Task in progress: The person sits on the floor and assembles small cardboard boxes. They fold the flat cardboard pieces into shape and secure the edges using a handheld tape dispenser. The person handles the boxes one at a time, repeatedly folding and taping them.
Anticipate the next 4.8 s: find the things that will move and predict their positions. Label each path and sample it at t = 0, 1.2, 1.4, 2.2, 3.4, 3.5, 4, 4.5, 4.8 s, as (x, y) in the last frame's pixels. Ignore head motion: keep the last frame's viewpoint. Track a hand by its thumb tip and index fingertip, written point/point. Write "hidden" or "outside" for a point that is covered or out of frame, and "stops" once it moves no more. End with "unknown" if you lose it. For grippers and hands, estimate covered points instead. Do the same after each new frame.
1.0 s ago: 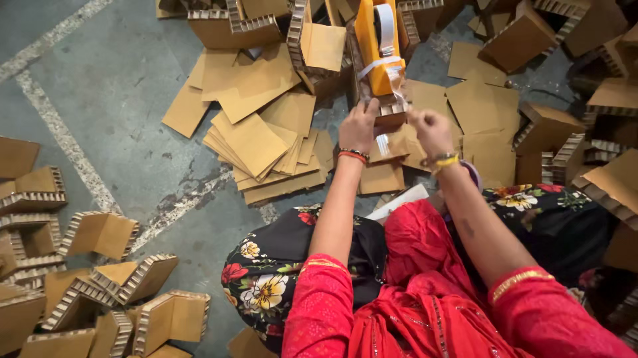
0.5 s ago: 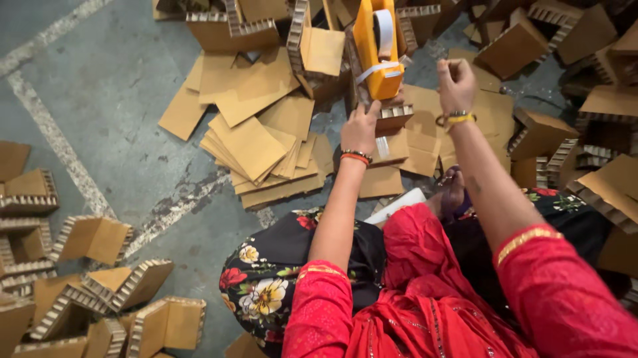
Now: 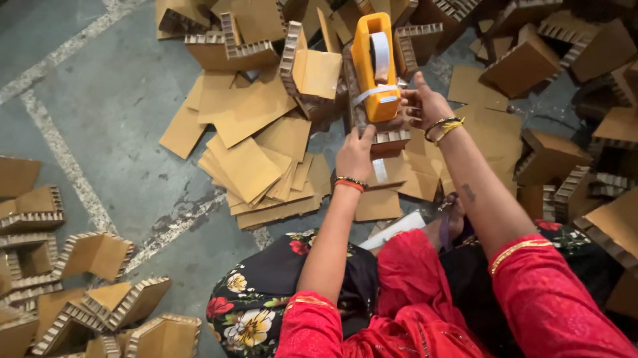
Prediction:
left hand: (363, 145)/(371, 125) (361, 148)/(370, 125) (363, 147)/(372, 125) (371, 142)/(381, 123) (375, 151)/(387, 134) (374, 152)/(386, 135) (375, 148)/(388, 135) (368, 136)/(378, 119) (374, 145)/(377, 119)
right hand: (422, 71)/(404, 93) (436, 71)/(427, 70) (431, 82)/(428, 78) (406, 141)/(405, 139) (402, 167)/(401, 157) (401, 171)/(401, 157) (409, 121)/(414, 120) (391, 87)/(398, 82) (388, 91)/(387, 89)

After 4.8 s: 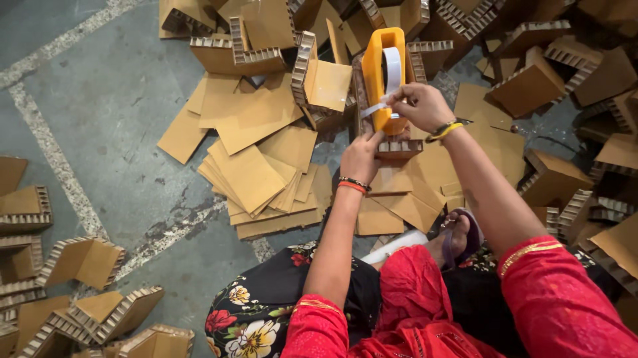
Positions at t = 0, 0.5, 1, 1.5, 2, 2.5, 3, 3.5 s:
small folded honeycomb cardboard box: (397, 156) (396, 151) (404, 157) (410, 173) (413, 176) (417, 176) (419, 185) (421, 186)
left hand: (378, 160)/(382, 133) (376, 157)/(382, 133) (381, 154)/(392, 145) (416, 200)/(409, 184) (412, 196)/(413, 191) (416, 195)/(412, 190) (413, 206)/(415, 197) (415, 207)/(419, 200)
right hand: (395, 107)/(394, 104) (389, 125)/(399, 110) (399, 135)/(410, 101) (425, 176)/(414, 168) (428, 203)/(424, 188) (436, 204)/(441, 195) (429, 196)/(416, 154) (421, 178)/(415, 155)

